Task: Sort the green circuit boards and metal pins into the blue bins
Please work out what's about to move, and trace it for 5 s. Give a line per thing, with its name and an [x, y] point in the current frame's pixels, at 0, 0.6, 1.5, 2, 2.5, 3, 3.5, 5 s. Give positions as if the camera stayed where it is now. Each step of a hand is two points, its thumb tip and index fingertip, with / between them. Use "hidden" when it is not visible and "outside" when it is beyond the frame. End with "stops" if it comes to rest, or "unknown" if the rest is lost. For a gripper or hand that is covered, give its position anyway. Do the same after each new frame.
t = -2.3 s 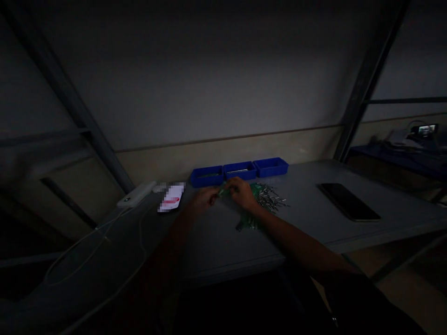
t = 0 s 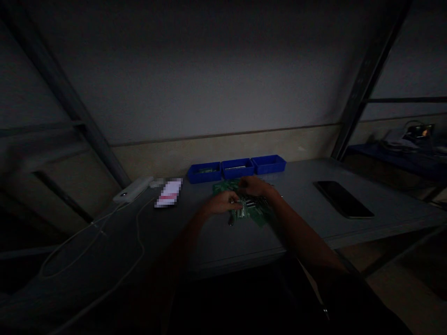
small green circuit board packet: [240, 209] [232, 188] [225, 183] [227, 185] hidden hidden hidden hidden
pile of green circuit board packets: [226, 187] [226, 187] [226, 187] [226, 187] [226, 187] [242, 185] [232, 182] [231, 177]
left hand: [242, 207]/[238, 205] [231, 190]/[235, 189] [221, 179]/[222, 179] [221, 180]/[219, 176] unknown
right hand: [240, 191]/[239, 188] [231, 175]/[233, 171] [229, 176]/[231, 186] [229, 175]/[228, 182] [262, 171]/[260, 177] [246, 214]/[250, 187] [241, 194]/[239, 189] [246, 189]/[244, 189]

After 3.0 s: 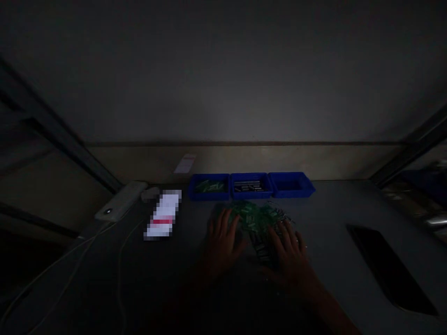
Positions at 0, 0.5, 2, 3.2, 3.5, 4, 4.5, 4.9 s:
pile of green circuit board packets: [255, 217] [244, 214] [248, 234] outside stops
left hand: [244, 239]/[240, 216] [243, 236]/[249, 222] [232, 218]/[233, 217] [229, 215]/[230, 213] [230, 216]/[231, 213] [240, 221]/[243, 218] [244, 225]/[243, 227] [236, 214]/[241, 224]
right hand: [258, 265]/[266, 226] [253, 231]/[251, 220] [260, 224]/[256, 219] [259, 228]/[257, 230] [250, 253]/[246, 235] [255, 231]/[259, 226] [253, 229]/[255, 226] [258, 233]/[256, 230]

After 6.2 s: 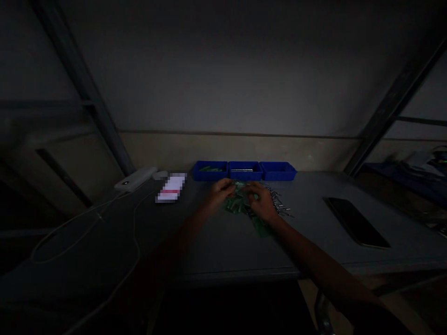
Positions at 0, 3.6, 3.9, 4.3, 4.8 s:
right hand: [248, 194]/[239, 192] [229, 192]/[228, 188] [235, 210]/[229, 195] [243, 196]/[238, 188] [244, 198]/[241, 200]

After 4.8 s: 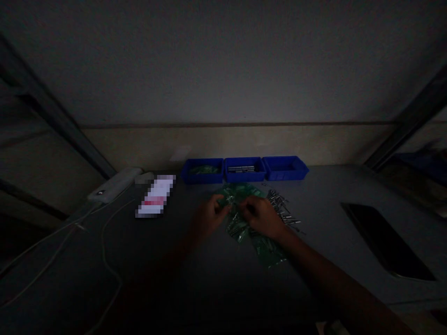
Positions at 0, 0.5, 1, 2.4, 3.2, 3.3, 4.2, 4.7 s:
small green circuit board packet: [234, 205] [231, 204] [234, 205] [230, 213] [228, 215] [230, 214] stops
left hand: [230, 203]/[225, 198] [226, 206]/[227, 205] [230, 206]/[228, 192] [226, 204]/[229, 209] [229, 208]/[226, 211] [231, 210]/[227, 206] [224, 200]/[221, 194] [221, 192]/[229, 202]
right hand: [243, 209]/[240, 212] [241, 197]/[240, 209] [239, 208]/[243, 189] [238, 208]/[236, 211] [235, 213]/[236, 214] [234, 214]/[236, 215] [238, 207]/[241, 213] [245, 209]/[239, 209]

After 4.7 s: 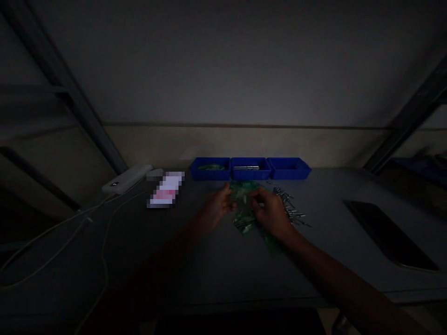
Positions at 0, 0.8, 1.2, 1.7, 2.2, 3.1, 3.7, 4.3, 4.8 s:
small green circuit board packet: [241, 198] [245, 196] [245, 193] [224, 187] [219, 178] [211, 165] hidden hidden hidden
small green circuit board packet: [244, 222] [244, 222] [244, 222] [244, 222] [244, 222] [245, 222] [240, 198] [245, 196] [244, 197]
left hand: [231, 183]/[238, 194] [238, 198]/[240, 192] [239, 195]/[241, 185] [222, 183]/[220, 182] unknown
right hand: [253, 200]/[247, 200] [252, 200]/[247, 199] [256, 200]/[244, 200] [256, 197]/[249, 197] [256, 201]/[248, 200] [254, 198]/[248, 199] [246, 196]/[247, 194] [242, 200]/[247, 203] [242, 200]/[246, 201]

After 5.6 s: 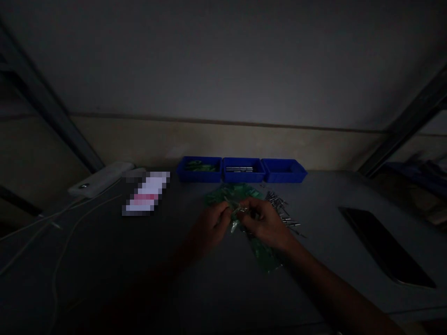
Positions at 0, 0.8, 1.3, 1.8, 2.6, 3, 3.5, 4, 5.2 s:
small green circuit board packet: [237, 215] [235, 219] [234, 212] [238, 212] [233, 210] [233, 209] [235, 211] [236, 215] [239, 200]
left hand: [231, 209]/[229, 222] [232, 215]/[232, 223] [234, 213]/[234, 212] [232, 213]/[235, 210] [230, 210]/[232, 208] [229, 209]/[232, 206] [232, 210]/[234, 210] [230, 214]/[237, 213] [226, 202]/[230, 199]
right hand: [239, 215]/[237, 216] [242, 223]/[243, 226] [241, 214]/[240, 216] [240, 215]/[238, 215] [233, 213]/[238, 213] [237, 211]/[238, 216] [240, 213]/[243, 220] [243, 219]/[241, 224] [241, 204]/[242, 195]

